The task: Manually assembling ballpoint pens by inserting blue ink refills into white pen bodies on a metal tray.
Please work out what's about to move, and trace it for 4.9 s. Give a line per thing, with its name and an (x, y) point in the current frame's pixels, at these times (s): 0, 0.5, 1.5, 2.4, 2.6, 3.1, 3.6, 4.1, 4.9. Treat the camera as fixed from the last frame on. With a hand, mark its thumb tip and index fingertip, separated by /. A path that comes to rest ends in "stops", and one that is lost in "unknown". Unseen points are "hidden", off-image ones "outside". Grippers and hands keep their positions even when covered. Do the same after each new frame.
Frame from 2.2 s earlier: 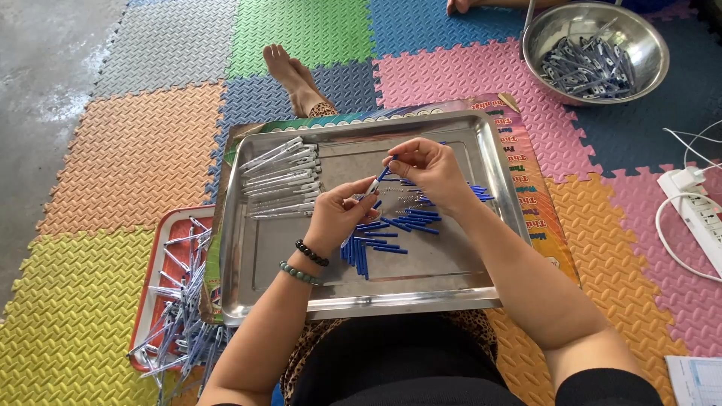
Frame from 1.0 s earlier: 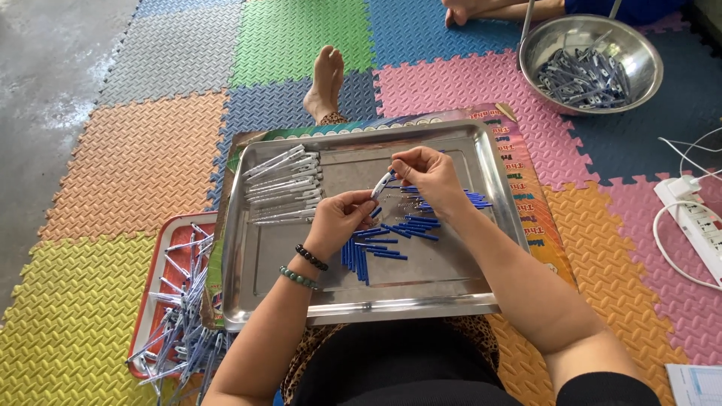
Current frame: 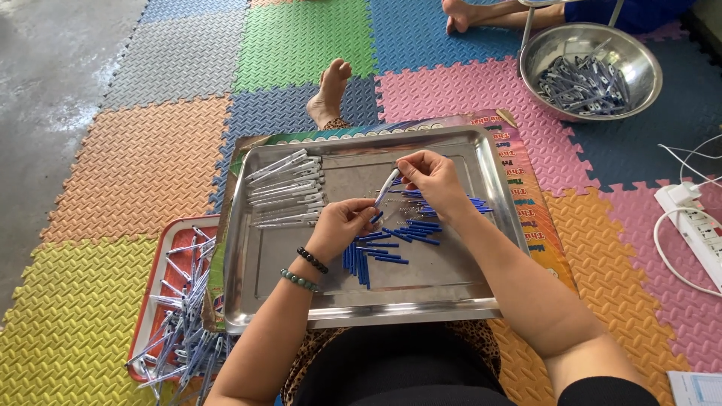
white pen body: (380, 198) (382, 199) (382, 203) (383, 204) (384, 205) (385, 207) (384, 203) (336, 177) (174, 300)
left hand: (371, 213)/(375, 202) (373, 215)/(378, 205) (375, 215)/(380, 205) (374, 214)/(379, 204) (374, 216)/(379, 206) (376, 217)/(381, 207) (375, 213)/(379, 205) (337, 183)/(333, 175) (186, 296)/(174, 301)
right hand: (398, 162)/(400, 164) (400, 161)/(396, 162) (400, 160)/(397, 163) (404, 159)/(406, 166) (407, 163)/(408, 172) (404, 163)/(413, 174) (403, 159)/(409, 171) (380, 211)/(377, 201) (389, 206)/(390, 205)

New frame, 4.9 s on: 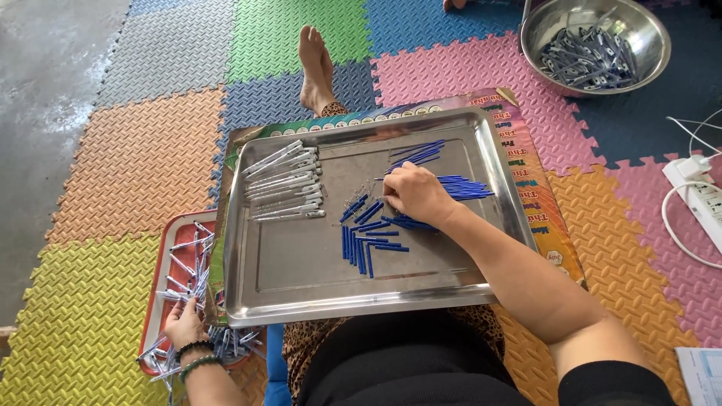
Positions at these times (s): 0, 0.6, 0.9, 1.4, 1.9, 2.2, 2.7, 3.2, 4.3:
white pen body: (284, 210) (284, 210) (284, 210) (291, 209) (370, 199) (371, 213) stops
left hand: (192, 292)/(181, 297) (218, 218)/(208, 208) (292, 237)/(294, 222) (298, 226)/(296, 217) (373, 196)/(370, 161) (375, 215)/(371, 176) (379, 215)/(374, 179) stops
right hand: (389, 196)/(391, 195) (391, 182)/(382, 181) (392, 180)/(381, 175) (390, 185)/(380, 180) (388, 171)/(383, 162) (385, 166)/(389, 159) (380, 173)/(382, 167) (378, 176)/(383, 171) (380, 177)/(380, 181)

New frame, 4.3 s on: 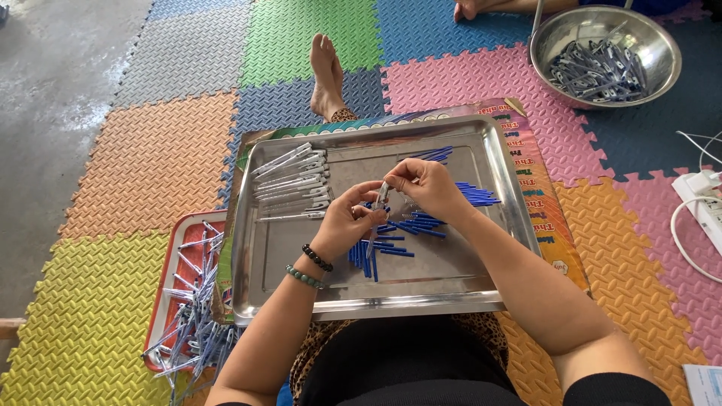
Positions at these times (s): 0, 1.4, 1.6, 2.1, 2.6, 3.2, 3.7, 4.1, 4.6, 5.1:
white pen body: (378, 212) (372, 214) (371, 215) (374, 221) (378, 229) (369, 217) (331, 194) (342, 200) (350, 203) (352, 204)
bunch of short blue pen tubes: (381, 240) (381, 240) (381, 240) (381, 240) (381, 240) (381, 240) (376, 239) (382, 203) (385, 207) (382, 200)
left hand: (384, 211)/(379, 182) (378, 210)/(372, 180) (377, 206)/(372, 181) (380, 212)/(378, 184) (386, 225)/(389, 197) (373, 210)/(368, 174) (324, 179)/(313, 147) (337, 183)/(326, 149) (350, 188)/(340, 154) (353, 189)/(343, 154)
right hand: (387, 179)/(387, 183) (435, 188)/(435, 188) (436, 187)/(439, 189) (406, 174)/(406, 171) (403, 178)/(403, 176) (395, 192)/(387, 168) (351, 284)/(329, 266) (353, 221)/(354, 216) (430, 257)/(419, 236) (412, 199)/(407, 191)

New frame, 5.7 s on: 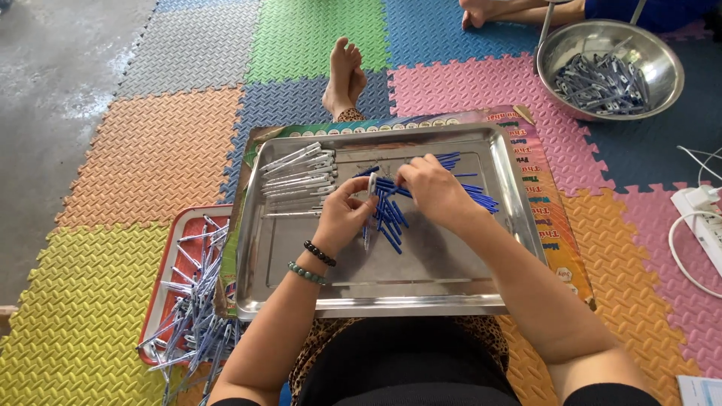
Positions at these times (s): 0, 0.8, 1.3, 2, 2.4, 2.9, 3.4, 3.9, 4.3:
white pen body: (370, 210) (374, 210) (382, 218) (381, 215) (382, 215) (388, 214) stops
short blue pen tube: hidden (394, 171) (402, 170) (403, 169) (404, 168) (407, 165) (406, 164) (406, 164) (406, 174)
left hand: (376, 200)/(372, 179) (382, 199)/(374, 178) (390, 215)/(387, 183) (390, 212)/(389, 190) (387, 210)/(388, 203) (389, 219)/(391, 197) stops
right hand: (404, 183)/(404, 184) (390, 180)/(390, 164) (400, 168)/(402, 153) (402, 167)/(405, 154) (399, 175)/(405, 153) (402, 168)/(409, 150) (401, 168)/(404, 153) (402, 167)/(401, 155) (408, 157)/(410, 164)

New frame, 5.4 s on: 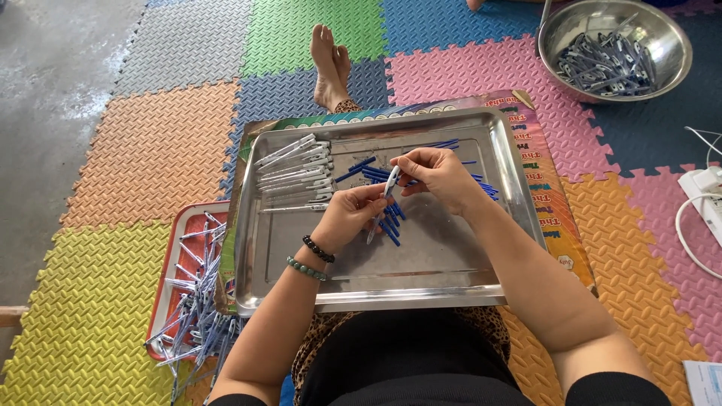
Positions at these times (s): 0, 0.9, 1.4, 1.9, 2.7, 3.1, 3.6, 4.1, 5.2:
white pen body: (382, 201) (308, 169) (181, 267) hidden hidden hidden hidden hidden hidden
white pen body: (294, 209) (294, 209) (294, 209) (294, 209) (308, 199) (383, 201) (378, 207) (376, 209) (371, 208)
left hand: (383, 203)/(386, 184) (316, 167)/(315, 151) (178, 256)/(167, 253) (171, 252)/(146, 249) (323, 204)/(326, 199) (390, 197)/(386, 167) (387, 204)/(384, 175) (387, 207)/(385, 178) (381, 204)/(380, 172)
right hand: (399, 158)/(397, 168) (429, 171)/(430, 171) (437, 176)/(435, 176) (437, 161)/(438, 162) (422, 173)/(420, 168) (415, 152)/(413, 150) (401, 163)/(402, 160) (399, 168)/(401, 163) (405, 176)/(394, 171)

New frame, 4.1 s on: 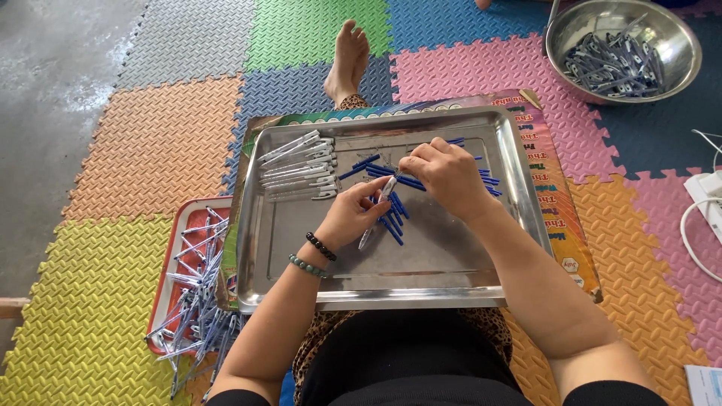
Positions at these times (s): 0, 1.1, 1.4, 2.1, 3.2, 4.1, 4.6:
white pen body: (378, 210) (373, 209) (373, 211) (373, 206) (372, 209) (366, 201) (333, 165)
thin blue ink refill: hidden hidden hidden (406, 173) (405, 175) (417, 155) (426, 136)
left hand: (389, 207)/(387, 178) (383, 203)/(383, 172) (384, 208)/(388, 179) (382, 204)/(389, 175) (384, 201)/(387, 181) (372, 191)/(373, 175) (323, 151)/(319, 140)
right hand: (402, 168)/(404, 163) (408, 176)/(396, 171) (404, 177)/(401, 173) (408, 170)/(408, 166) (404, 174)/(401, 170) (408, 155)/(409, 151) (432, 140)/(426, 137)

